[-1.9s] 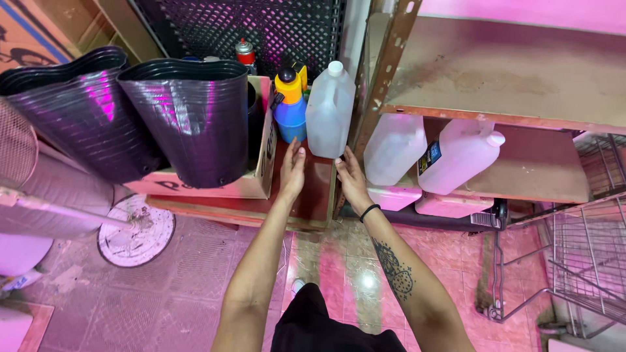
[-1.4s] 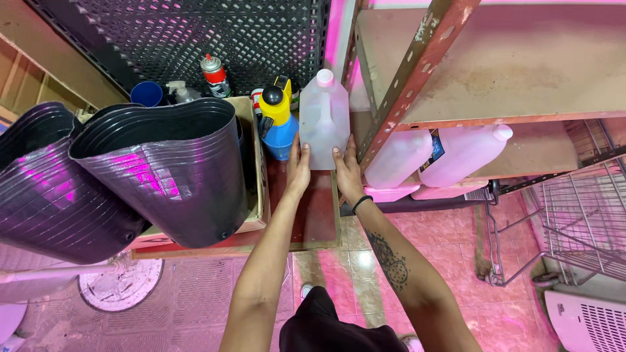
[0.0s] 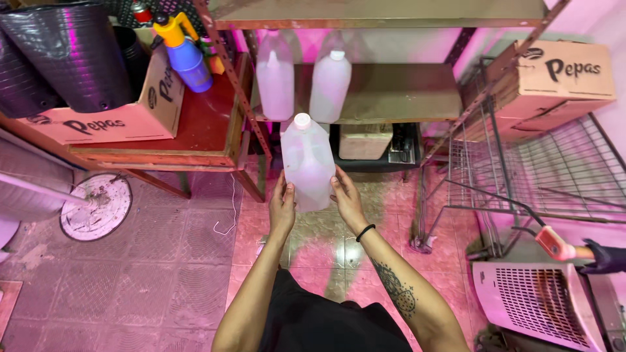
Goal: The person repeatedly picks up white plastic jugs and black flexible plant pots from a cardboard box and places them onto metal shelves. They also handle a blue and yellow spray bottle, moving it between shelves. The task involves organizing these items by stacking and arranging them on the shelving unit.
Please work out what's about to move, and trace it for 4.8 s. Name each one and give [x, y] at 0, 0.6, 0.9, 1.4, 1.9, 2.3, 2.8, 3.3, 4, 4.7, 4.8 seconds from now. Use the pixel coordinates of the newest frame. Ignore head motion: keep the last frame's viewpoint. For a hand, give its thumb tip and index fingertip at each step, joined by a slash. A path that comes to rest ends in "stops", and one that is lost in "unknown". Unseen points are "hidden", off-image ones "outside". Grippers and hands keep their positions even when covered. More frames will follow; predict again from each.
white plastic jug: [307, 164] [399, 138] [413, 115] [418, 87] [415, 80] [410, 83] stops
left hand: [291, 183]/[283, 168] [377, 152]/[371, 137] [391, 129]/[385, 118] [399, 98]/[393, 91] [400, 85]/[394, 78] [396, 95]/[388, 87] [343, 152]/[346, 141] [261, 177]/[263, 163] [197, 118]/[194, 111] [194, 77]/[187, 79] [195, 78]/[191, 82]
right hand: [333, 178]/[334, 164] [420, 153]/[423, 143] [434, 127]/[435, 120] [436, 99]/[437, 95] [432, 87]/[433, 83] [434, 93]/[437, 90] [401, 147]/[396, 138] [323, 163]/[317, 154] [239, 107]/[238, 101] [201, 52]/[212, 55] [201, 50]/[213, 54]

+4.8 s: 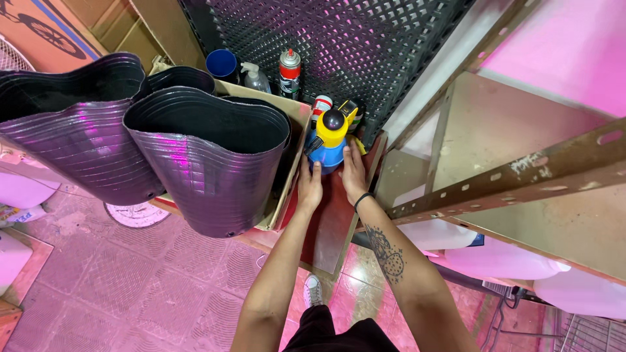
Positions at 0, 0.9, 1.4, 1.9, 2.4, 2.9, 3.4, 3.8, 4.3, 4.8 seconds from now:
blue and yellow spray bottle: [330, 140] [324, 197] [392, 319] outside outside outside outside outside stops
left hand: [317, 160]/[306, 151] [313, 222]/[297, 202] [382, 351]/[365, 322] outside outside [618, 342]/[604, 313] [619, 301]/[608, 277] outside/[620, 270] outside/[614, 335] outside
right hand: [346, 143]/[352, 138] [338, 226]/[348, 198] outside/[421, 328] outside outside outside outside outside outside outside

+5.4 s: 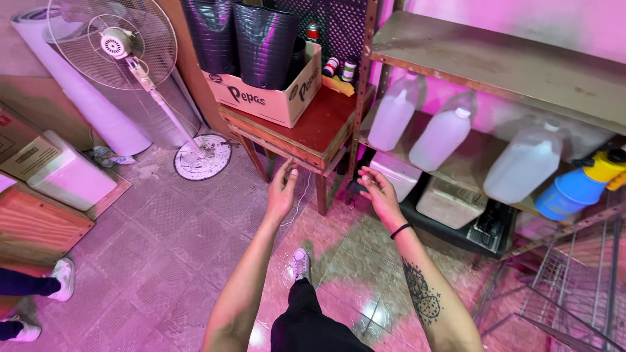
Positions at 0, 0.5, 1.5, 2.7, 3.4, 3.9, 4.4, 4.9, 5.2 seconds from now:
black flexible plant pot: [265, 46] [265, 46] [267, 47] [410, 47] [430, 19] [431, 10] [430, 15] stops
left hand: [295, 171]/[293, 156] [242, 101]/[239, 90] [243, 57]/[238, 52] [370, 71]/[362, 48] [402, 28]/[390, 9] [402, 11]/outside [386, 50]/[383, 30] [286, 119]/[287, 108] [239, 116]/[238, 107]
right hand: [363, 177]/[362, 166] [304, 100]/[305, 93] [279, 65]/[294, 61] [424, 85]/[448, 67] [435, 45]/[463, 34] [432, 38]/[459, 25] [424, 67]/[444, 53] [348, 118]/[347, 108] [313, 113]/[312, 103]

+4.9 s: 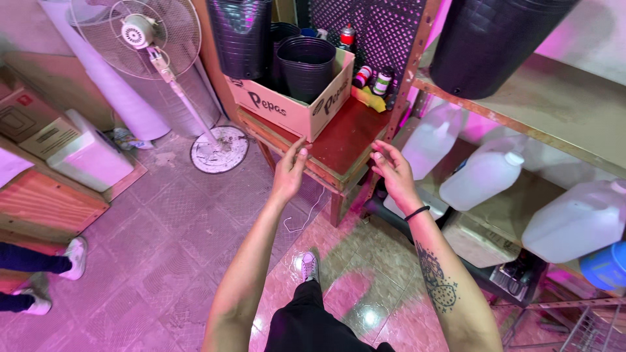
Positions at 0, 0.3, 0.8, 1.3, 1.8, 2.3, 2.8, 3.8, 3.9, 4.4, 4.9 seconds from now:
black flexible plant pot: [240, 35] [240, 35] [240, 35] [246, 34] [238, 32] [253, 37] [380, 85] [613, 77] [613, 69] [607, 52] [574, 85]
left hand: [303, 149]/[305, 134] [251, 139]/[251, 126] [222, 83]/[216, 73] [228, 59]/[213, 50] [223, 55]/[209, 46] [240, 77]/[216, 57] [346, 127]/[327, 92] [545, 90]/[543, 57] [546, 83]/[546, 49] [548, 67]/[545, 38] [463, 134]/[468, 109]
right hand: [375, 154]/[376, 140] [335, 142]/[335, 129] [284, 88]/[286, 80] [265, 62]/[278, 58] [261, 56]/[274, 52] [287, 68]/[304, 53] [408, 135]/[441, 108] [610, 125]/outside [613, 115]/outside [607, 97]/outside [536, 158]/[554, 140]

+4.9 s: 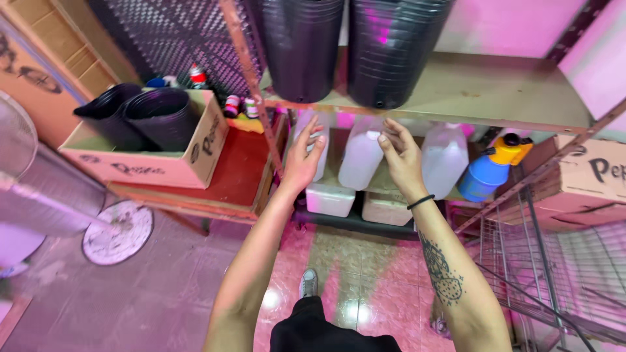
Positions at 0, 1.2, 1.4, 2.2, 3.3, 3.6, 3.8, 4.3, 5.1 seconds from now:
black round plant pot: [161, 118] [161, 118] [161, 118] [180, 123] [185, 132] [185, 134] [174, 124] [179, 131] [177, 134]
left hand: [321, 139]/[316, 116] [144, 154]/[135, 145] [156, 145]/[138, 136] [171, 145]/[153, 127] [178, 158]/[157, 134] [180, 161]/[161, 137] [170, 149]/[152, 129] [173, 155]/[156, 131] [168, 150]/[161, 162]
right hand: [381, 137]/[387, 118] [205, 143]/[212, 128] [201, 133]/[215, 114] [200, 140]/[213, 112] [205, 148]/[215, 115] [204, 154]/[214, 123] [192, 143]/[206, 113] [198, 148]/[207, 120] [193, 145]/[207, 120]

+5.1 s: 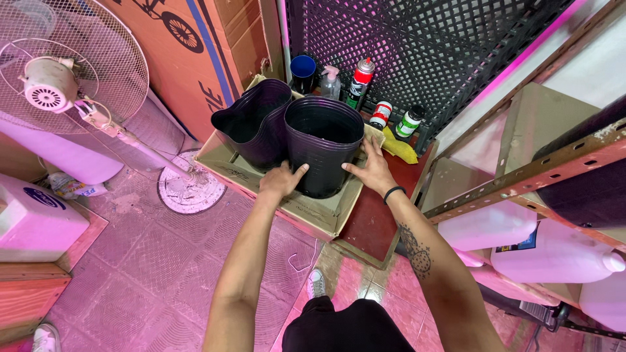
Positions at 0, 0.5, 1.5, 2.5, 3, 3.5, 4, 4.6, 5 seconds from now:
black round plant pot: [323, 145] [320, 125] [534, 201] outside outside outside outside stops
left hand: [308, 162]/[287, 163] [302, 157]/[286, 131] outside/[499, 252] outside outside outside outside outside/[515, 329] [377, 349]/[367, 319]
right hand: [339, 165]/[359, 133] [341, 158]/[357, 124] outside outside outside outside outside outside outside/[460, 326]

